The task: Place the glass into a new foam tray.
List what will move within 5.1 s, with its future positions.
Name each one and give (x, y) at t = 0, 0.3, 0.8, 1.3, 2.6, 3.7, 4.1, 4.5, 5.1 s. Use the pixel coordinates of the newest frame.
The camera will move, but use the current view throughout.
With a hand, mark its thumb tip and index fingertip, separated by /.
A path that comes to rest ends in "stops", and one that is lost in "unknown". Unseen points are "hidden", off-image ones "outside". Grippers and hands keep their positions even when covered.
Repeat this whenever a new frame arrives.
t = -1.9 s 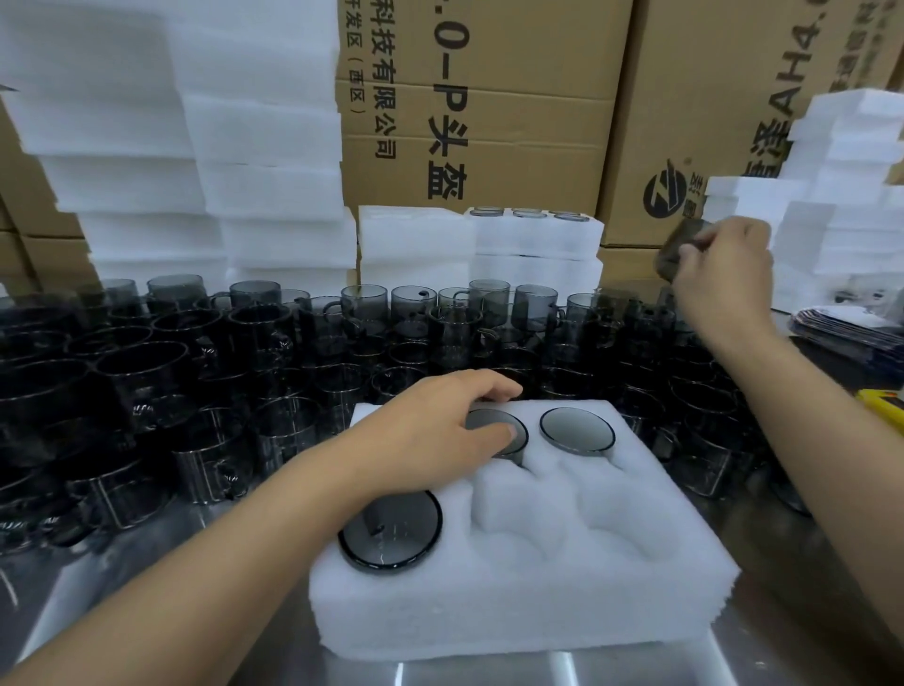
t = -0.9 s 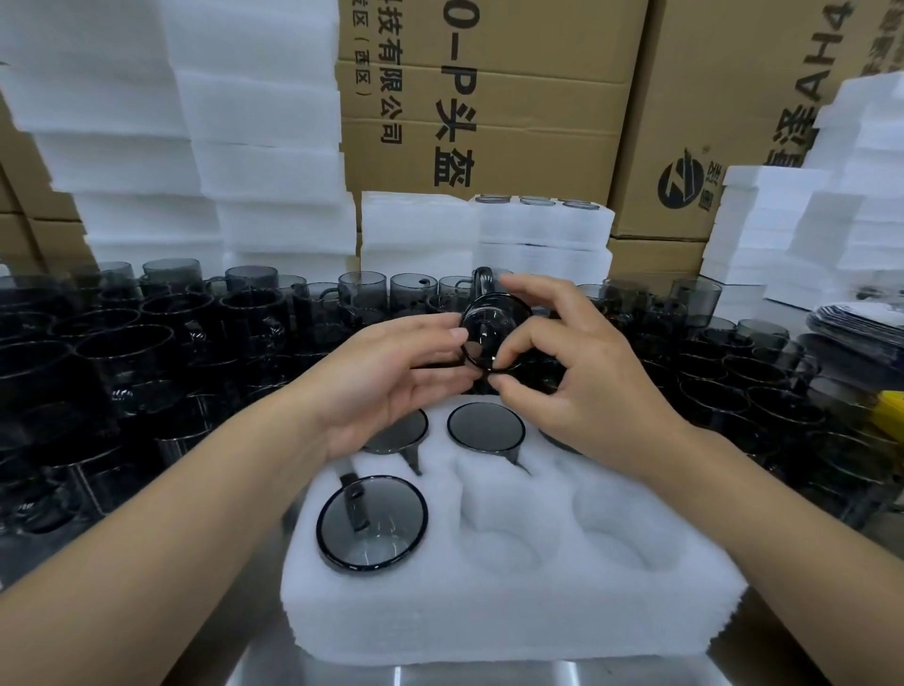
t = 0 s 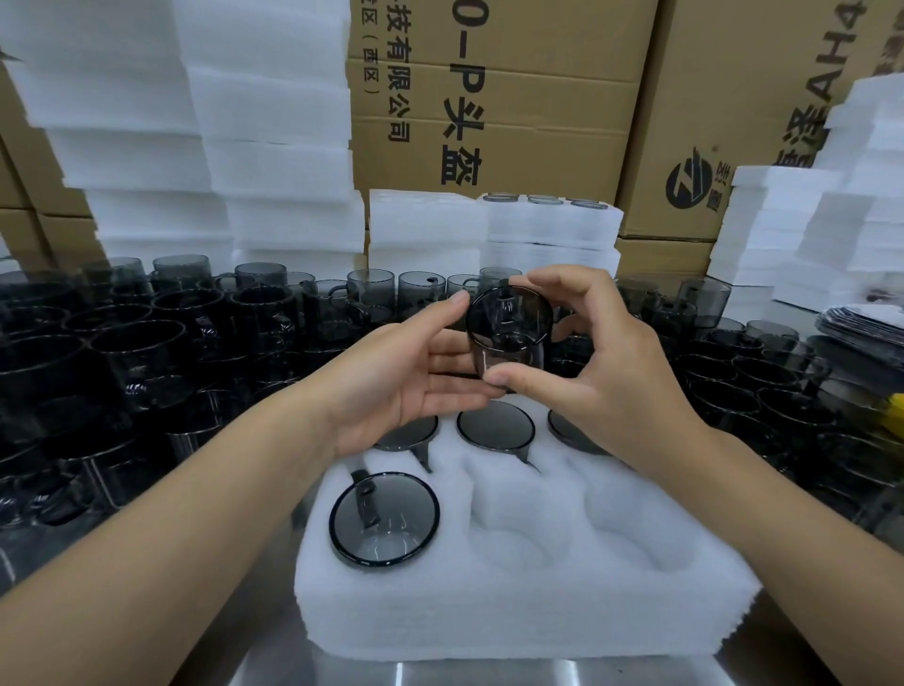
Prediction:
smoky gray glass mug: (508, 337) (495, 338) (513, 342) (538, 467) (516, 522) stops
smoky gray glass mug: hidden hidden hidden hidden hidden (641, 316) (640, 315) (635, 316) (488, 321)
left hand: (471, 299)/(509, 350) (463, 312)/(505, 347) (476, 330)/(508, 329) (478, 338)/(507, 372) (474, 523)/(524, 412) (477, 527)/(507, 390) (477, 525)/(507, 389) (505, 473)/(515, 386) (448, 282)/(487, 329)
right hand: (482, 371)/(524, 276) (479, 393)/(517, 280) (487, 389)/(489, 299) (547, 466)/(475, 369) (531, 536)/(455, 389) (623, 338)/(628, 310) (619, 334)/(628, 328) (615, 328)/(609, 312) (518, 344)/(518, 328)

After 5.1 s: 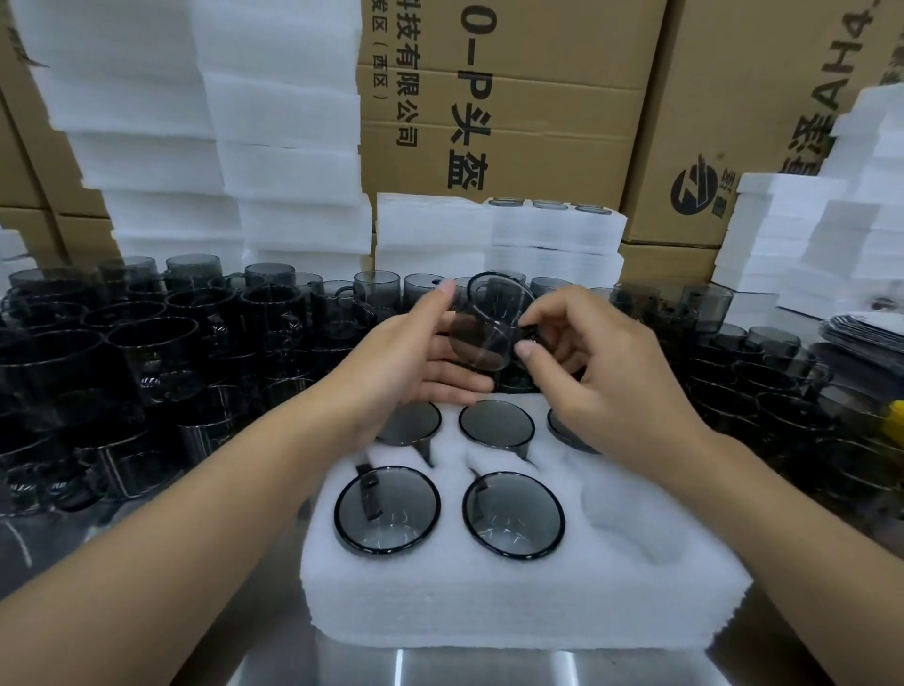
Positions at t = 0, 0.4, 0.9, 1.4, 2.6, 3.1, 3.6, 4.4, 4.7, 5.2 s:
smoky gray glass mug: (490, 322) (491, 319) (502, 329) (509, 329) (536, 358) (669, 499) (644, 498) (644, 541) (650, 555) hidden
left hand: (453, 284)/(490, 331) (447, 307)/(480, 325) (455, 305)/(476, 300) (485, 331)/(473, 297) (486, 340)/(496, 306) (491, 344)/(512, 328) (501, 360)/(522, 339) (442, 376)/(457, 355) (450, 376)/(466, 364) (464, 388)/(496, 389)
right hand: (519, 345)/(519, 329) (522, 341)/(520, 318) (508, 368)/(516, 315) (513, 377)/(500, 345) (526, 405)/(492, 296) (718, 519)/(583, 447) (719, 593)/(580, 477) (481, 447)/(472, 367) (477, 445)/(453, 380) (522, 648)/(476, 469)

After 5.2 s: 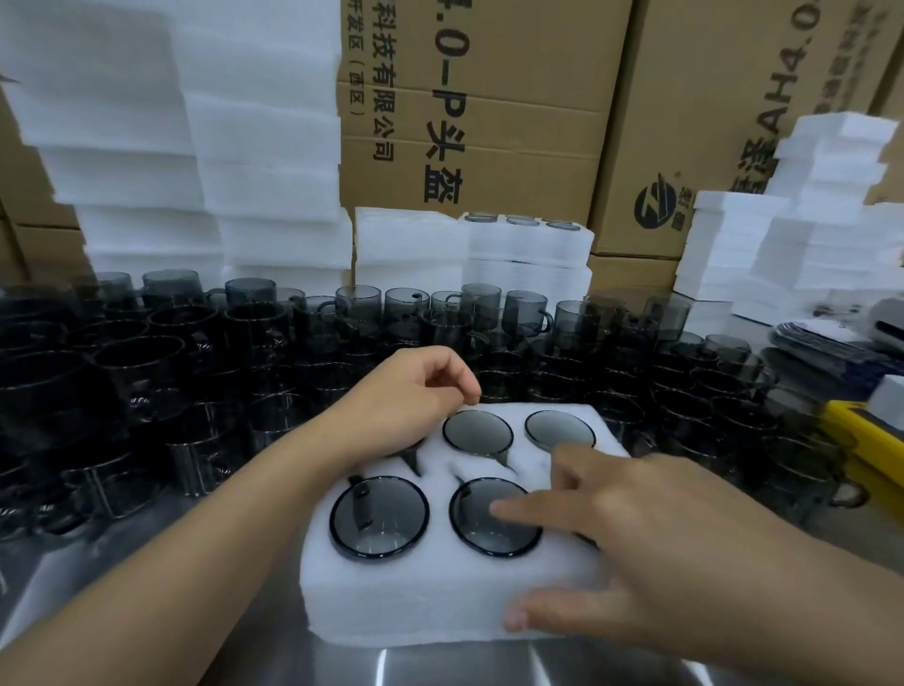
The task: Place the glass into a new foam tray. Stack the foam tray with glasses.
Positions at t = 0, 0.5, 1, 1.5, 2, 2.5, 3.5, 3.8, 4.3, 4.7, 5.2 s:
smoky gray glass mug: (492, 516) (571, 301) hidden hidden hidden hidden hidden hidden hidden hidden hidden
white foam tray with mugs: (487, 535) (527, 335) (537, 162) (528, 200) (539, 204) stops
white foam tray: (410, 235) (410, 235) (410, 235) (419, 227) (414, 216) (500, 201) (484, 525) (497, 521) (496, 519) (499, 508) (496, 510)
smoky gray glass mug: (667, 318) (667, 318) (667, 318) (667, 318) (667, 318) (667, 318) (667, 318) (667, 318) (667, 318) (666, 314) (648, 250)
left hand: (447, 399)/(477, 400) (392, 194)/(423, 189) (403, 247)/(412, 207) (400, 254)/(414, 209) (383, 242)/(392, 225) (392, 238)/(411, 213) (433, 399)/(491, 405) (515, 417)/(518, 419) (494, 422)/(522, 408) (496, 417)/(527, 387) (493, 412)/(522, 389)
right hand: (507, 635)/(461, 475) (595, 405)/(579, 325) (587, 175)/(574, 148) (559, 213)/(552, 165) (490, 220)/(488, 174) (608, 151)/(568, 156) (521, 474)/(514, 501) (509, 404)/(529, 429) (506, 409)/(525, 431) (681, 304)/(686, 294) (657, 246)/(659, 238)

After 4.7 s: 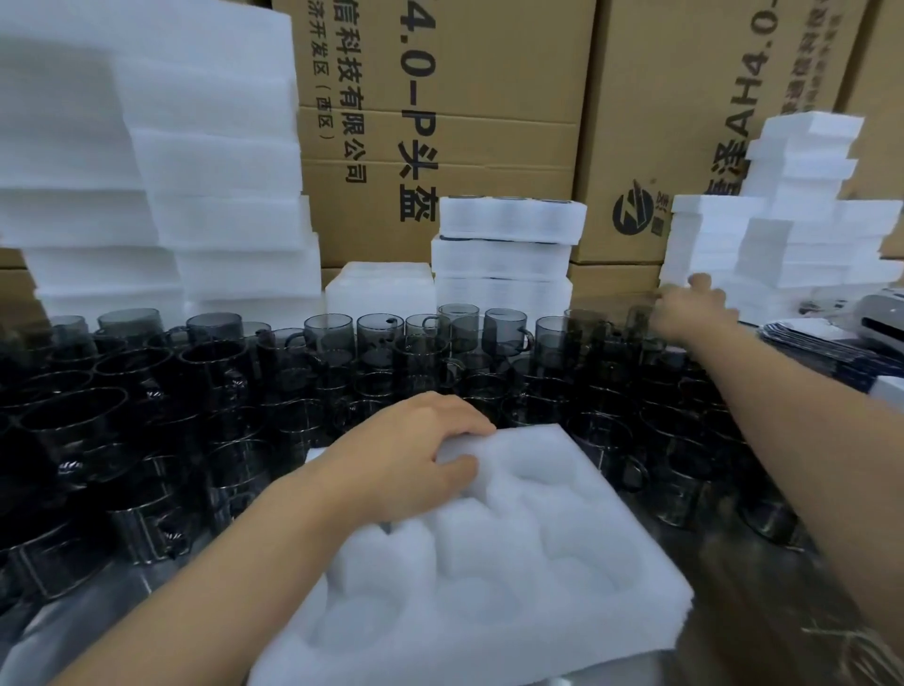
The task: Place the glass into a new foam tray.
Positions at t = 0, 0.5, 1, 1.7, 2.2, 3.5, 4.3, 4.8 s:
white foam tray: (477, 559) (472, 565) (467, 575) stops
smoky gray glass mug: (648, 325) (623, 262) (436, 321) (452, 348) (449, 340) (415, 352) (367, 425) (345, 464)
left hand: (474, 452)/(505, 416) (470, 446)/(500, 419) (396, 326)/(416, 316) (404, 349)/(422, 322) (434, 387)/(420, 301) (385, 333)/(432, 364) (384, 464)/(414, 360) (360, 511)/(393, 437)
right hand: (663, 314)/(667, 303) (633, 257)/(635, 249) (436, 354)/(446, 350) (439, 385)/(452, 309) (450, 341)/(479, 305) (444, 363)/(434, 319) (407, 420)/(407, 366) (413, 411)/(404, 387)

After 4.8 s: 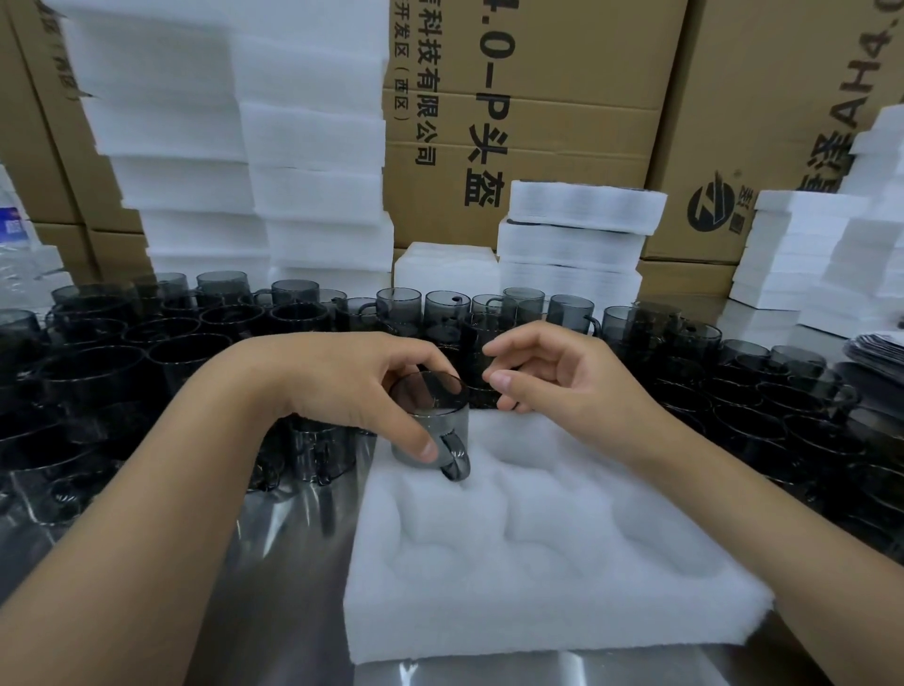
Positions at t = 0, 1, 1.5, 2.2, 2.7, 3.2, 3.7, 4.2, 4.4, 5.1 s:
smoky gray glass mug: (429, 419) (428, 431) (429, 438) (429, 436) (432, 444) stops
smoky gray glass mug: (696, 345) (696, 345) (696, 345) (696, 345) (696, 345) (696, 345) (698, 342) (560, 313) (523, 345) (522, 347)
left hand: (439, 465)/(469, 402) (434, 449)/(417, 408) (444, 468)/(427, 435) (398, 472)/(426, 426) (415, 459)/(418, 420) (439, 442)/(435, 404) (499, 380)/(505, 358) (485, 302)/(498, 309) (477, 303)/(498, 333) (492, 314)/(511, 339)
right hand: (490, 380)/(484, 355) (460, 415)/(431, 402) (464, 435)/(422, 394) (428, 453)/(401, 400) (437, 423)/(433, 424) (528, 305)/(510, 334) (691, 356)/(710, 347) (556, 331)/(569, 329) (526, 367)/(532, 357) (519, 385)/(512, 298)

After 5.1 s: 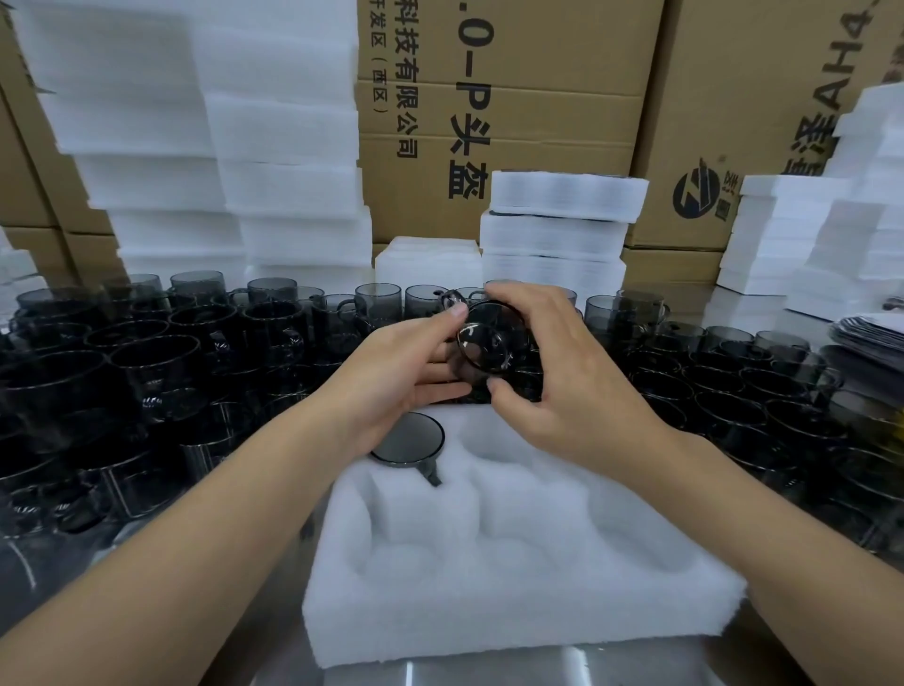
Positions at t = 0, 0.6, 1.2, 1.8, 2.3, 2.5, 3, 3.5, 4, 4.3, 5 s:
white foam tray: (514, 532) (514, 532) (514, 532) (514, 532) (514, 532) (514, 532) (514, 532) (514, 532) (514, 532) (500, 562) (502, 562)
smoky gray glass mug: (493, 339) (495, 331) (483, 339) (451, 349) (476, 394) (489, 407) (498, 419) (496, 422) (495, 424) (494, 443) (494, 448)
left hand: (466, 306)/(487, 331) (459, 314)/(484, 320) (454, 313)/(482, 336) (428, 308)/(467, 321) (480, 330)/(497, 363) (487, 322)/(492, 379) (521, 377)/(504, 405) (508, 411)/(498, 420) (505, 423)/(500, 425) (507, 445)/(510, 434) (507, 464)/(481, 433)
right hand: (495, 378)/(485, 290) (498, 349)/(523, 267) (470, 370)/(520, 262) (549, 301)/(534, 267) (474, 409)/(487, 394) (486, 433)/(521, 418) (479, 446)/(452, 376) (481, 456)/(453, 385) (489, 450)/(447, 389) (473, 370)/(472, 409) (470, 389)/(505, 432)

